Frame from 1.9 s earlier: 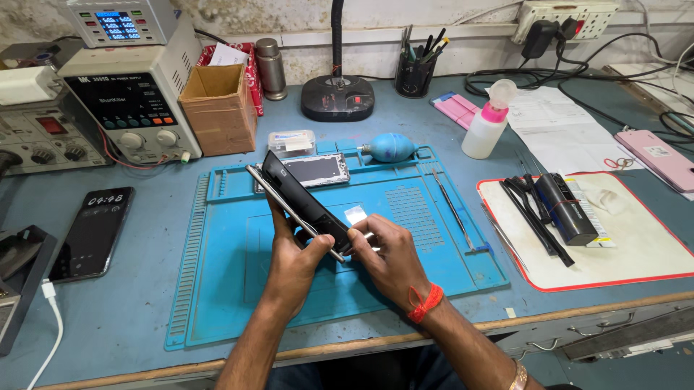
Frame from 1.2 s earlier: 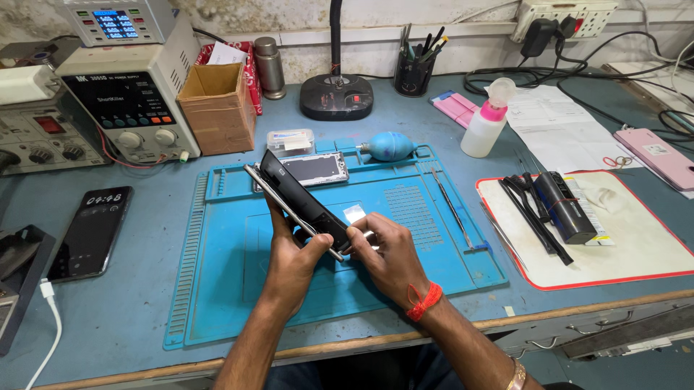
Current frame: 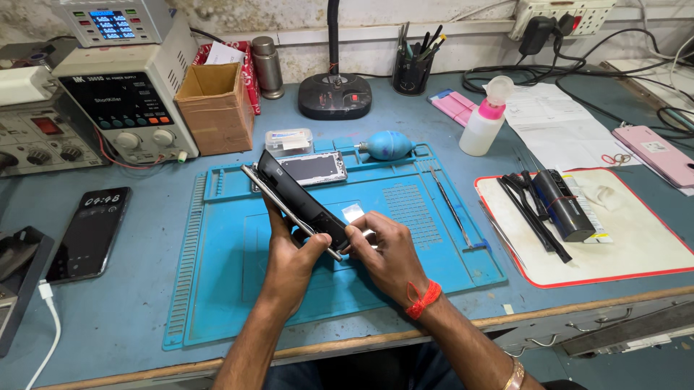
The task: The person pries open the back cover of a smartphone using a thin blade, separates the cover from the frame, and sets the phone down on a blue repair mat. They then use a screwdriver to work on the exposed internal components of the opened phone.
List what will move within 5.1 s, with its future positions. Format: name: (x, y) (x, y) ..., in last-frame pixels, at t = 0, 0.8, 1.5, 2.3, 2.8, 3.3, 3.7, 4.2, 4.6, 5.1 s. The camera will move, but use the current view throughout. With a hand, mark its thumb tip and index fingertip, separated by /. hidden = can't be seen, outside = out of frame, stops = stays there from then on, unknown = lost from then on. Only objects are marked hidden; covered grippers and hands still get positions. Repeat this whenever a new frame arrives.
bronze phone back cover: (304, 203) (303, 203) (303, 203) (303, 203) (304, 202) (312, 198) (316, 197) (321, 194) (325, 192) (329, 190)
left hand: (327, 239)/(274, 183) (326, 240)/(272, 184) (325, 241)/(268, 185) (325, 241)/(271, 183) (325, 243)/(270, 183) (318, 246)/(292, 194) (311, 244)/(295, 197) (301, 241)/(293, 193) (295, 236)/(288, 192) (290, 233)/(296, 201)
right hand: (348, 230)/(348, 236) (348, 229)/(348, 235) (348, 229)/(348, 235) (349, 228)/(349, 235) (350, 228)/(348, 234) (359, 222)/(357, 230) (361, 222)/(357, 230) (364, 220)/(359, 228) (367, 218)/(361, 225) (373, 211)/(365, 223)

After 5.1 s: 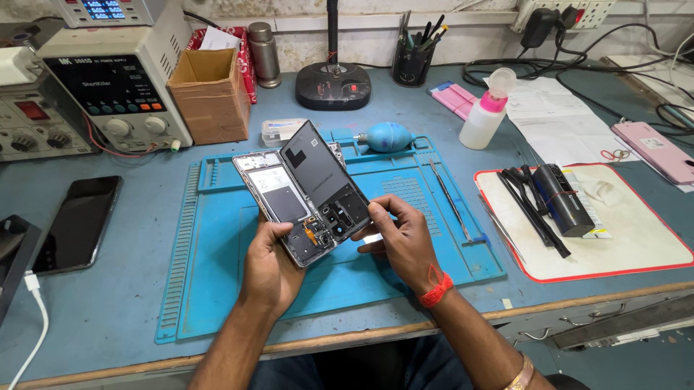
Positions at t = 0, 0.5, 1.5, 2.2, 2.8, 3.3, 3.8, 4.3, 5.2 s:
opened smartphone body with exposed battery: (282, 208) (283, 209) (284, 215) (286, 213) (284, 222) (281, 224) (302, 229) (302, 230) (303, 223)
bronze phone back cover: (326, 182) (331, 181) (332, 190) (333, 191) (330, 192) (323, 194) (348, 210) (348, 208) (359, 205)
left hand: (286, 226)/(292, 193) (282, 220)/(299, 203) (272, 206)/(288, 194) (273, 206)/(291, 192) (302, 218)/(292, 198) (296, 217)/(287, 197) (322, 229)/(306, 200) (319, 228)/(304, 199) (324, 229)/(312, 204)
right hand: (371, 204)/(362, 216) (380, 206)/(377, 183) (380, 212)/(369, 211) (376, 215)/(368, 214) (378, 212)/(381, 197) (370, 209)/(365, 205) (371, 220)/(351, 205) (368, 239)/(333, 227) (369, 210)/(366, 206)

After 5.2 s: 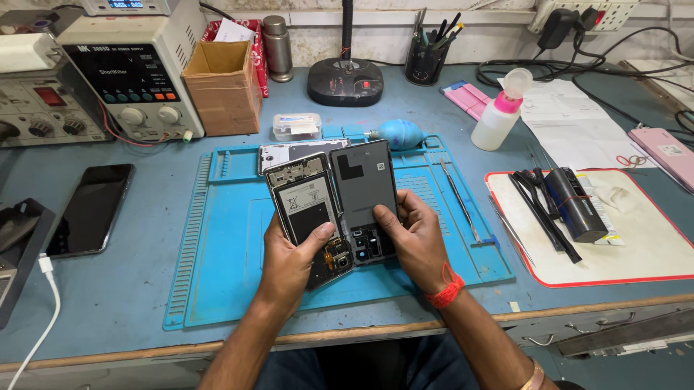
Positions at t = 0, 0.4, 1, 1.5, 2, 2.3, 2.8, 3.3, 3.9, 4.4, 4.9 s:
opened smartphone body with exposed battery: (310, 218) (308, 217) (310, 217) (310, 217) (307, 217) (293, 214) (279, 215) (308, 220) (307, 239) (323, 259) (328, 262)
bronze phone back cover: (367, 202) (364, 200) (371, 198) (372, 198) (373, 197) (396, 187) (402, 183) (410, 180) (434, 172) (422, 183) (392, 181)
left hand: (331, 225)/(320, 199) (328, 223)/(316, 197) (332, 222)/(323, 198) (329, 221)/(323, 200) (328, 220)/(320, 198) (313, 213)/(305, 192) (294, 212)/(285, 192) (310, 220)/(313, 198) (314, 244)/(316, 234) (329, 264)/(339, 228) (330, 218)/(331, 203)
right hand: (377, 207)/(374, 203) (376, 205)/(376, 205) (382, 203)/(381, 202) (384, 203)/(381, 202) (384, 202)/(381, 200) (403, 194)/(401, 190) (408, 190)/(405, 185) (416, 188)/(415, 183) (437, 184)/(436, 183) (435, 188)/(426, 174) (404, 196)/(401, 192)

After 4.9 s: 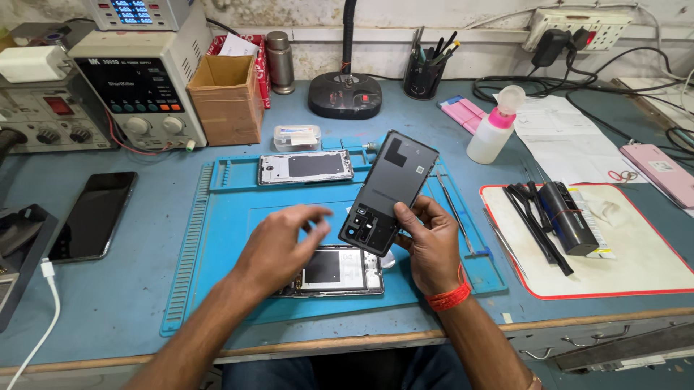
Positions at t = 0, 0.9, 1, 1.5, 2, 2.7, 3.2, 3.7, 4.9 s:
opened smartphone body with exposed battery: (325, 271) (325, 271) (325, 271) (325, 271) (325, 271) (326, 270) (315, 272) (312, 272) (348, 260)
bronze phone back cover: (388, 192) (352, 224) (349, 222) (285, 202) (219, 214) (210, 216) stops
thin metal prying blade: (380, 249) (380, 249) (380, 249) (380, 249) (361, 217) (371, 216) (397, 219) stops
black precision screwdriver: (538, 203) (538, 203) (538, 203) (538, 203) (538, 203) (538, 203) (536, 198) (535, 195) (433, 209)
left hand: (327, 228)/(329, 212) (339, 227)/(343, 219) (337, 225)/(341, 213) (273, 197)/(267, 174) (208, 201)/(203, 182) (287, 314)/(290, 235) (275, 305)/(274, 236) (270, 299)/(272, 238) (315, 297)/(305, 225)
right hand: (401, 207)/(398, 203) (378, 224)/(381, 201) (384, 221)/(386, 198) (379, 236)/(377, 206) (365, 231)/(383, 218) (387, 228)/(386, 209) (517, 209)/(523, 197) (531, 219)/(548, 216) (445, 202)/(450, 199)

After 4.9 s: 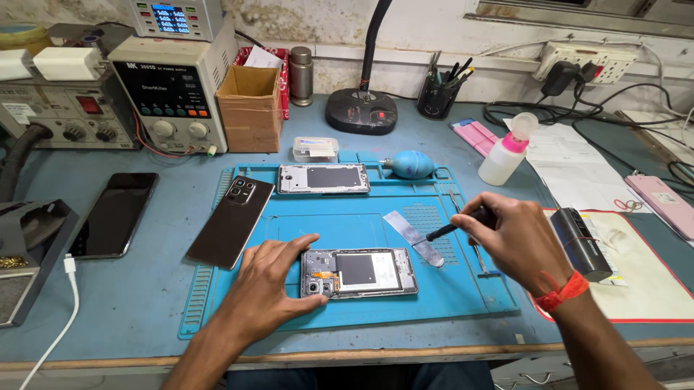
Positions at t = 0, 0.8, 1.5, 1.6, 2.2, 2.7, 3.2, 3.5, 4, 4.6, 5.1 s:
black precision screwdriver: (451, 226) (450, 229) (445, 218) (434, 220) (362, 257) (354, 258) (353, 254) (353, 255) (356, 256) (359, 255) (352, 259)
left hand: (324, 307)/(318, 235) (327, 292)/(319, 229) (325, 298)/(322, 221) (324, 297)/(321, 221) (331, 303)/(325, 224) (328, 303)/(326, 223) stops
right hand: (457, 220)/(462, 217) (444, 218)/(456, 214) (441, 214)/(451, 179) (431, 217)/(440, 181) (367, 251)/(366, 217) (354, 248)/(355, 213) (351, 247)/(350, 212) (350, 247)/(349, 213) (351, 246)/(363, 233) (356, 255)/(370, 242) (350, 257)/(344, 250)

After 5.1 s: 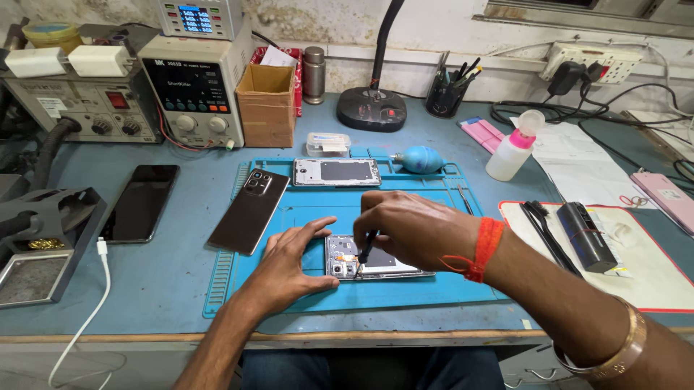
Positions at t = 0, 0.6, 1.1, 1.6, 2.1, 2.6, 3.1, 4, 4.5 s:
black precision screwdriver: (369, 242) (373, 241) (374, 245) (375, 245) (376, 246) (375, 245) (362, 244) (346, 247) (346, 247)
left hand: (335, 292)/(335, 217) (336, 291)/(336, 216) (335, 292)/(336, 218) (336, 291)/(336, 219) (336, 289)/(338, 222) (340, 291)/(340, 223) (341, 291)/(341, 242) (326, 285)/(336, 226) (328, 283)/(333, 225)
right hand: (363, 245)/(356, 239) (373, 247)/(379, 241) (375, 243)/(374, 237) (377, 249)/(372, 240) (378, 247)/(377, 235) (386, 242)/(381, 236) (371, 242)/(365, 234) (342, 244)/(348, 241) (338, 250)/(344, 239)

